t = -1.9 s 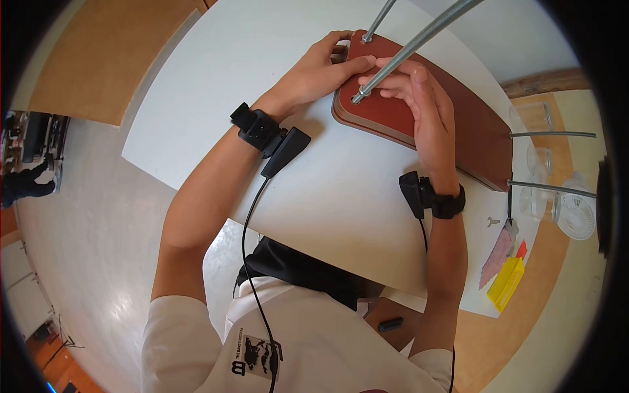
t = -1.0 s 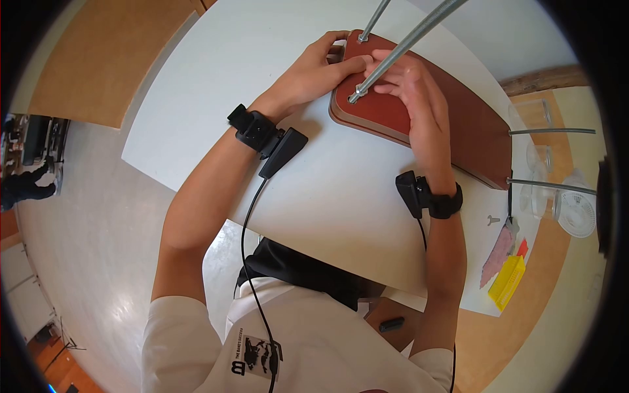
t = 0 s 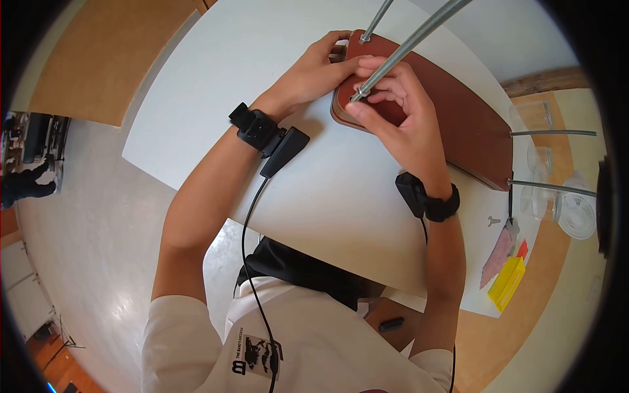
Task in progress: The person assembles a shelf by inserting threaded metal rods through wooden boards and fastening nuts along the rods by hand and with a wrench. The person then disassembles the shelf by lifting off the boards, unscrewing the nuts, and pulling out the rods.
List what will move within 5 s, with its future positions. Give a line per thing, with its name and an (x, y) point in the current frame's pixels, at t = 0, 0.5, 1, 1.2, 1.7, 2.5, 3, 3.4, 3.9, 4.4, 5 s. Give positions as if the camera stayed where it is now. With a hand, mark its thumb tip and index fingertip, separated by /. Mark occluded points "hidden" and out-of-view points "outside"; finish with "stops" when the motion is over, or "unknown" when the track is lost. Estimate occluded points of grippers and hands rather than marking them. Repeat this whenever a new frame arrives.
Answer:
right hand: (359, 95)/(366, 70) (361, 96)/(358, 80) (365, 93)/(361, 77) (363, 97)/(361, 76) (376, 96)/(372, 63) (364, 91)/(373, 64) (365, 93)/(372, 61) (360, 95)/(369, 59) (357, 96)/(363, 68) (355, 94)/(364, 85) (360, 92)/(359, 86)

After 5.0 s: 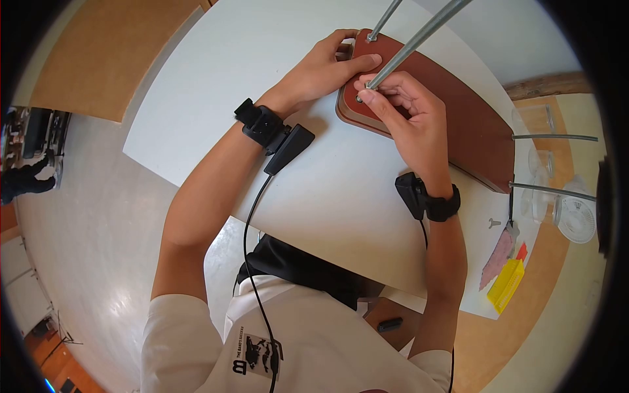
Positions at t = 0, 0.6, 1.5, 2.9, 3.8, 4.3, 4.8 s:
left hand: (382, 62)/(365, 39) (381, 60)/(365, 39) (383, 79)/(357, 36) (377, 78)/(360, 35) (359, 101)/(356, 93) (360, 102)/(361, 93) (360, 97)/(364, 90)
right hand: (367, 91)/(365, 85) (364, 91)/(369, 84) (361, 93)/(372, 85) (364, 92)/(372, 87) (363, 95)/(374, 91) (369, 100)/(374, 76) (357, 99)/(381, 59)

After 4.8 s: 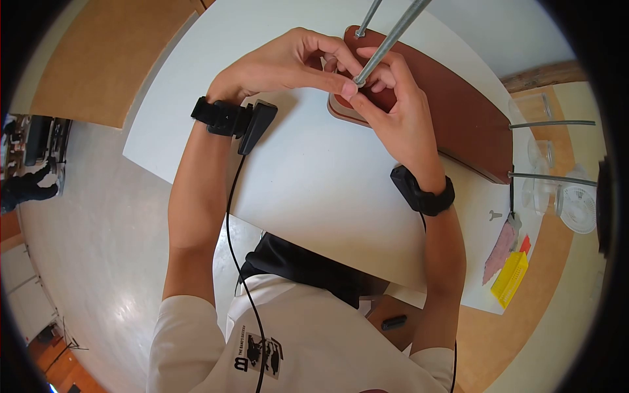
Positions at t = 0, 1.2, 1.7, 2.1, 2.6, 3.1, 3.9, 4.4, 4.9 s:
left hand: (347, 90)/(351, 83) (365, 49)/(371, 58) (350, 18)/(365, 58) (358, 64)/(368, 63) (359, 92)/(371, 76) (359, 60)/(362, 62) outside/(359, 45) (350, 13)/(371, 65) (347, 7)/(370, 60)

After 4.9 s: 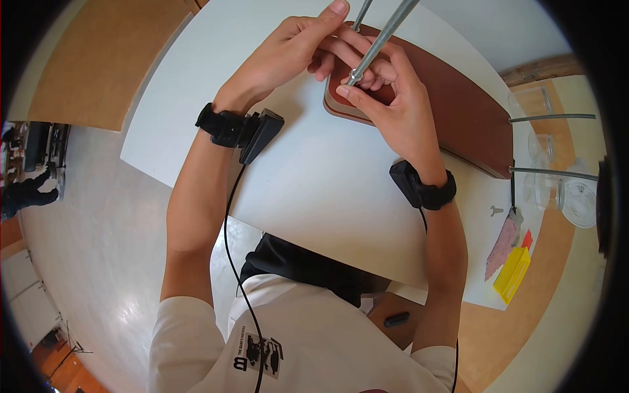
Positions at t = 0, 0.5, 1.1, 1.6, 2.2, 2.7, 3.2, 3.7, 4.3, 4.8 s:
left hand: (340, 2)/(365, 56) outside/(353, 41) outside/(344, 27) outside/(347, 28) outside/(347, 32) outside/(351, 26) outside/(364, 52) (353, 87)/(371, 71) outside/(345, 39) (347, 21)/(358, 49)

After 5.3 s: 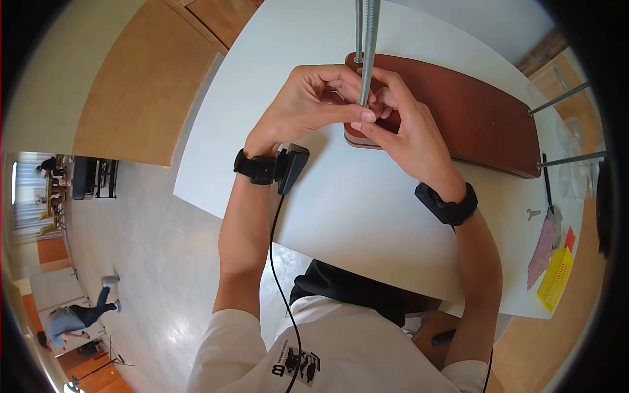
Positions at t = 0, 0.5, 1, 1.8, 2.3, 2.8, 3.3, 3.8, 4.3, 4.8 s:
left hand: (368, 118)/(368, 101) (367, 120)/(372, 101) (343, 73)/(364, 98) (295, 34)/(364, 87) (296, 32)/(363, 94) (299, 32)/(365, 95) (285, 31)/(354, 71) (283, 29)/(339, 71) (277, 32)/(340, 62) (287, 28)/(356, 62)

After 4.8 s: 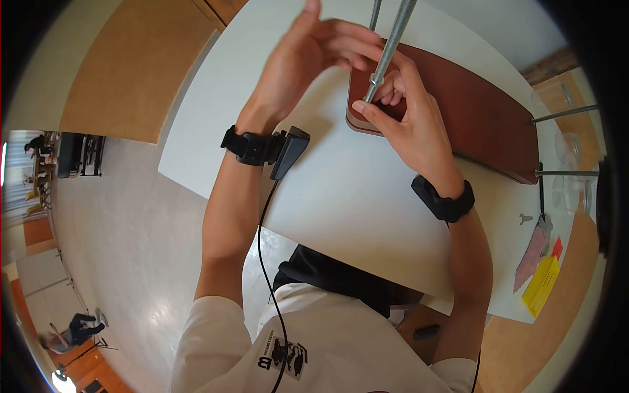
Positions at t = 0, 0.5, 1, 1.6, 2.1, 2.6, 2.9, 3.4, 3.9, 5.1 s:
left hand: outside/(371, 42) (315, 2)/(375, 52) outside/(356, 38) outside/(372, 39) outside/(387, 51) (312, 0)/(394, 57) outside/(373, 31) outside/(378, 39) outside/(399, 49) (378, 72)/(385, 64)
right hand: (359, 105)/(378, 49) (359, 104)/(377, 49) (359, 105)/(376, 50) (358, 105)/(374, 48) (357, 103)/(375, 49) (359, 104)/(374, 49) (360, 104)/(377, 49) (360, 104)/(377, 50) (361, 106)/(374, 52) (362, 103)/(369, 76)

